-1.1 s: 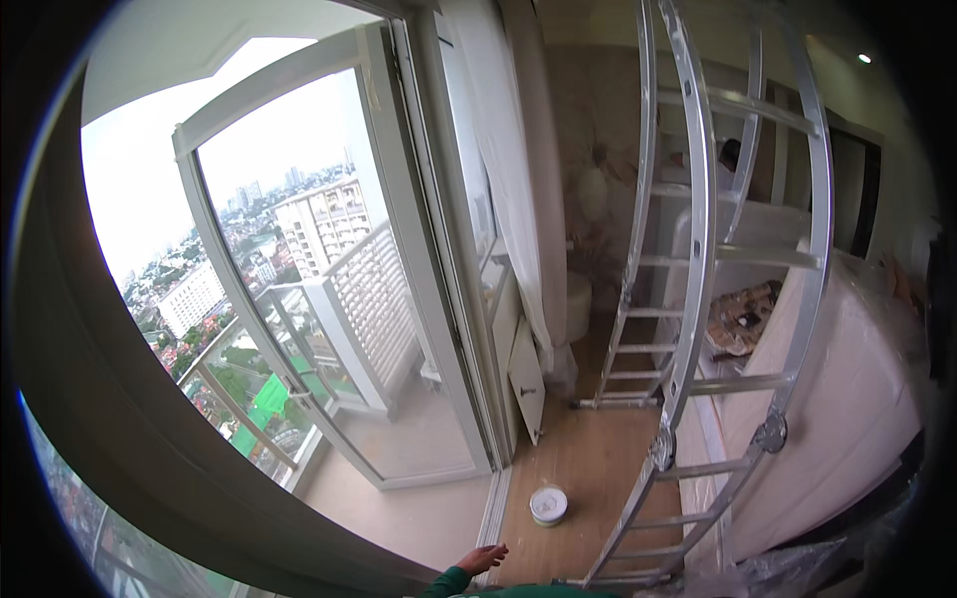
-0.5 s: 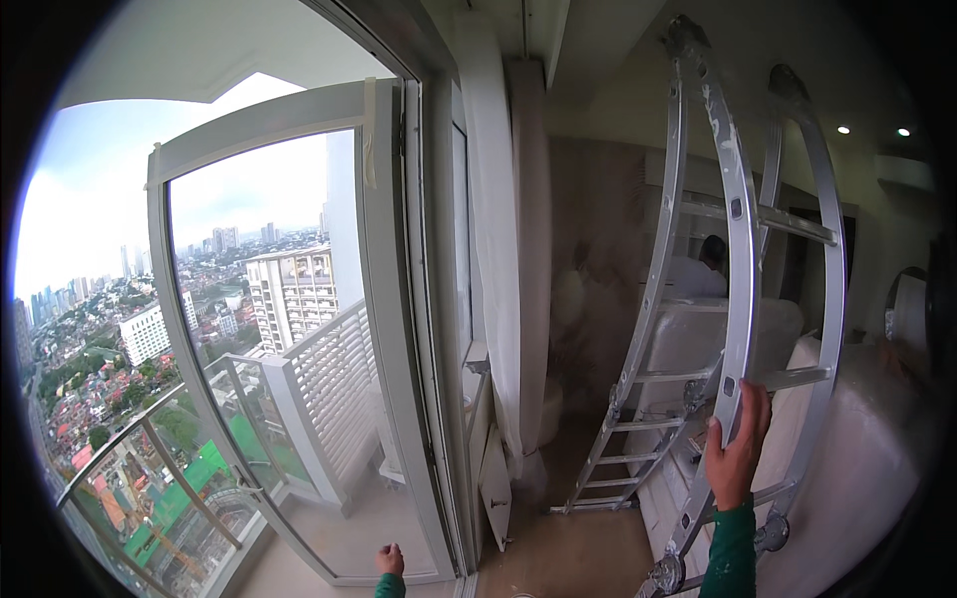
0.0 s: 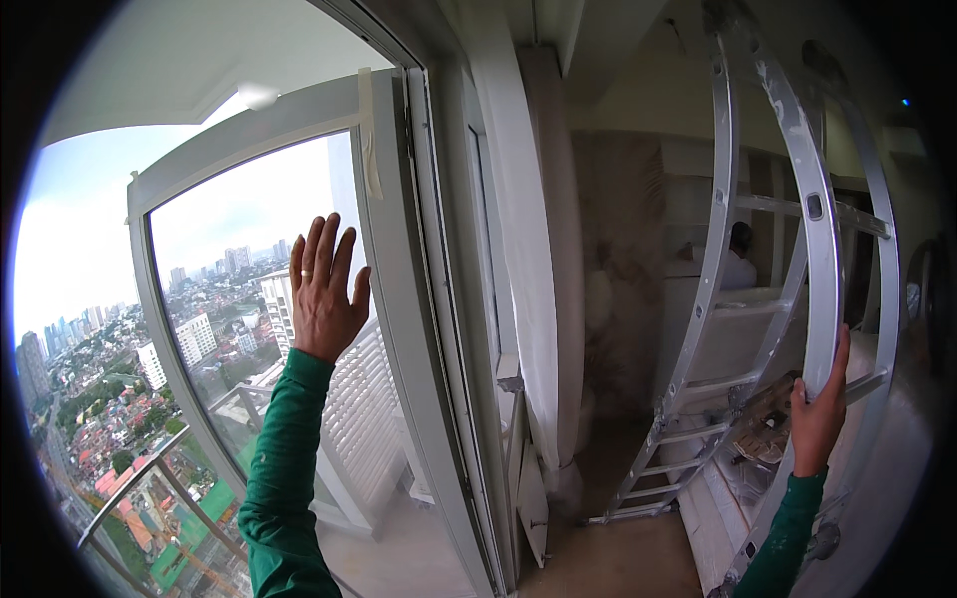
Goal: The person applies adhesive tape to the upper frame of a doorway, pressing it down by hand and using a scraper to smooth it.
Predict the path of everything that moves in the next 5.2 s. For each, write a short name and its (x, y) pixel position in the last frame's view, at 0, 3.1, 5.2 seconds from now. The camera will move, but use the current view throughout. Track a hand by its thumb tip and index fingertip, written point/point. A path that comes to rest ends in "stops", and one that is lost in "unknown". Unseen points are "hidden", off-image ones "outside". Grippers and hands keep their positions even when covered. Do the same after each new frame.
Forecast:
right hand: (807, 387)/(845, 329) (786, 392)/(832, 339) (793, 387)/(833, 335)

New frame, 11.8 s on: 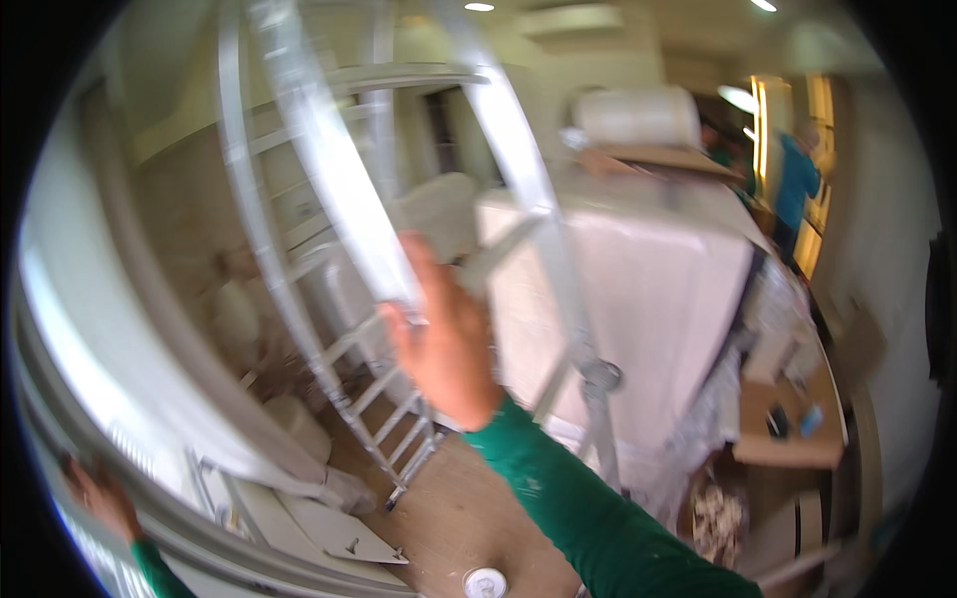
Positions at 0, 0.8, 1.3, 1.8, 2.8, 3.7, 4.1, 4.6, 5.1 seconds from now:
right hand: (399, 307)/(414, 235) (285, 535)/(260, 520) (247, 522)/(234, 522) (160, 484)/(147, 480) unknown

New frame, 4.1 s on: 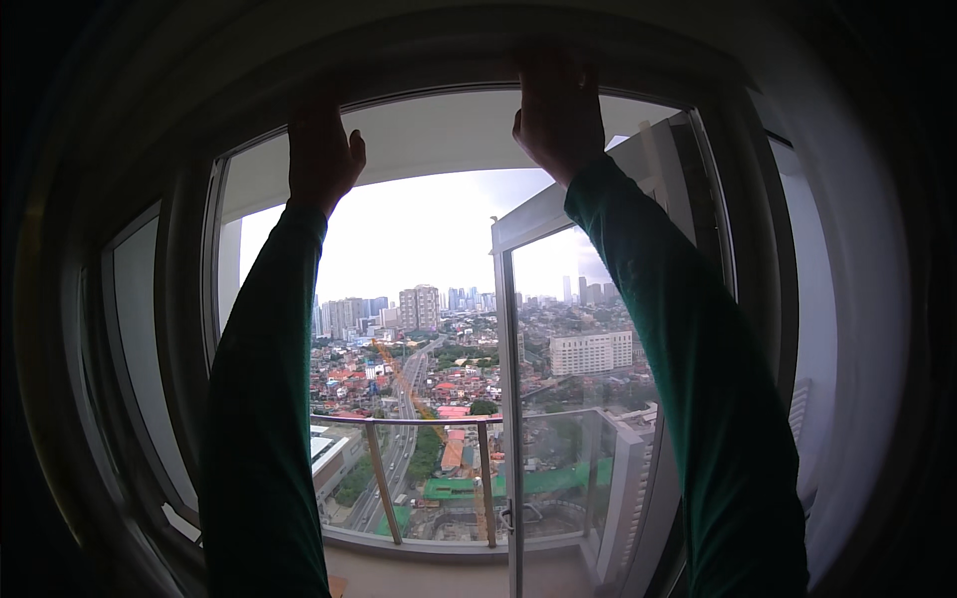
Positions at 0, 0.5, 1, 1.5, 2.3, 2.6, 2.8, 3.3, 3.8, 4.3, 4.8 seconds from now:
left hand: (356, 129)/(337, 91) (289, 152)/(263, 116) (259, 162)/(237, 124) (220, 274)/(205, 236) (196, 279)/(185, 251) (195, 282)/(183, 253) (196, 280)/(184, 252) (197, 279)/(184, 251) (172, 273)/(159, 246) unknown
right hand: (531, 97)/(524, 54) (543, 97)/(538, 57) (496, 97)/(492, 58) (508, 107)/(504, 58) (639, 119)/(653, 76) (633, 114)/(648, 75) (612, 119)/(626, 72) (647, 120)/(642, 82) (640, 119)/(639, 72) unknown

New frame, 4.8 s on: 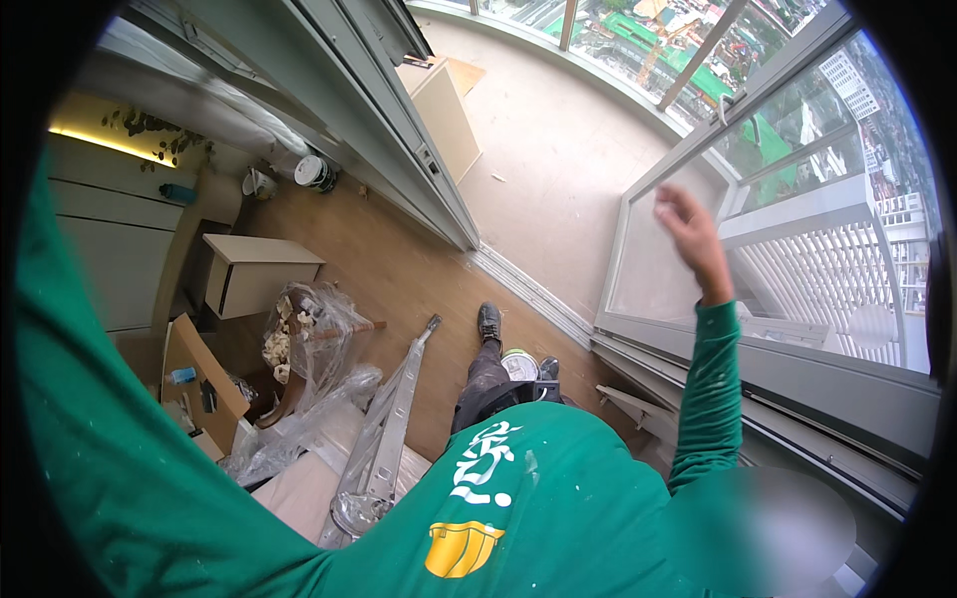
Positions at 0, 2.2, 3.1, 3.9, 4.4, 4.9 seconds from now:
right hand: (657, 210)/(659, 188) (521, 356)/(510, 367) (428, 280)/(427, 296) (405, 208)/(413, 217) (389, 221)/(401, 218) (339, 199)/(346, 201)

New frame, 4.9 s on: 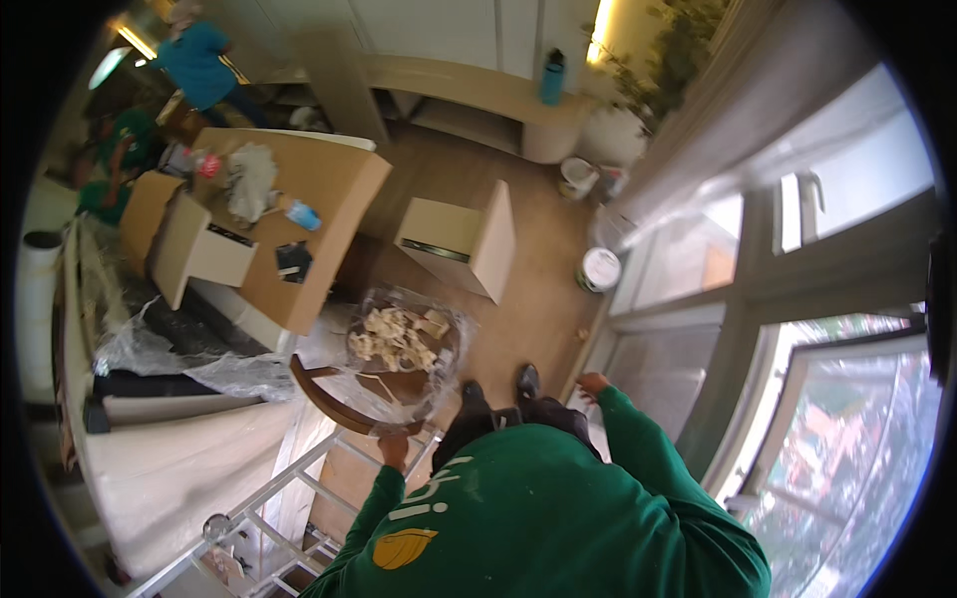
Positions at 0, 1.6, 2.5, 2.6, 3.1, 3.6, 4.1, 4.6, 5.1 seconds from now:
left hand: (406, 432)/(402, 431) (507, 217)/(496, 233) (439, 136)/(443, 144) (418, 130)/(425, 138) (356, 138)/(363, 142) (318, 126)/(322, 130) (283, 132)/(289, 133) (221, 160)/(223, 160) (206, 186)/(206, 195)
right hand: (572, 379)/(571, 382) (593, 163)/(583, 164) (518, 124)/(521, 129) (515, 119)/(518, 124) (454, 92)/(457, 95) (366, 85)/(370, 90) (311, 87)/(315, 91) (318, 100)/(324, 100) (297, 101)/(301, 103)

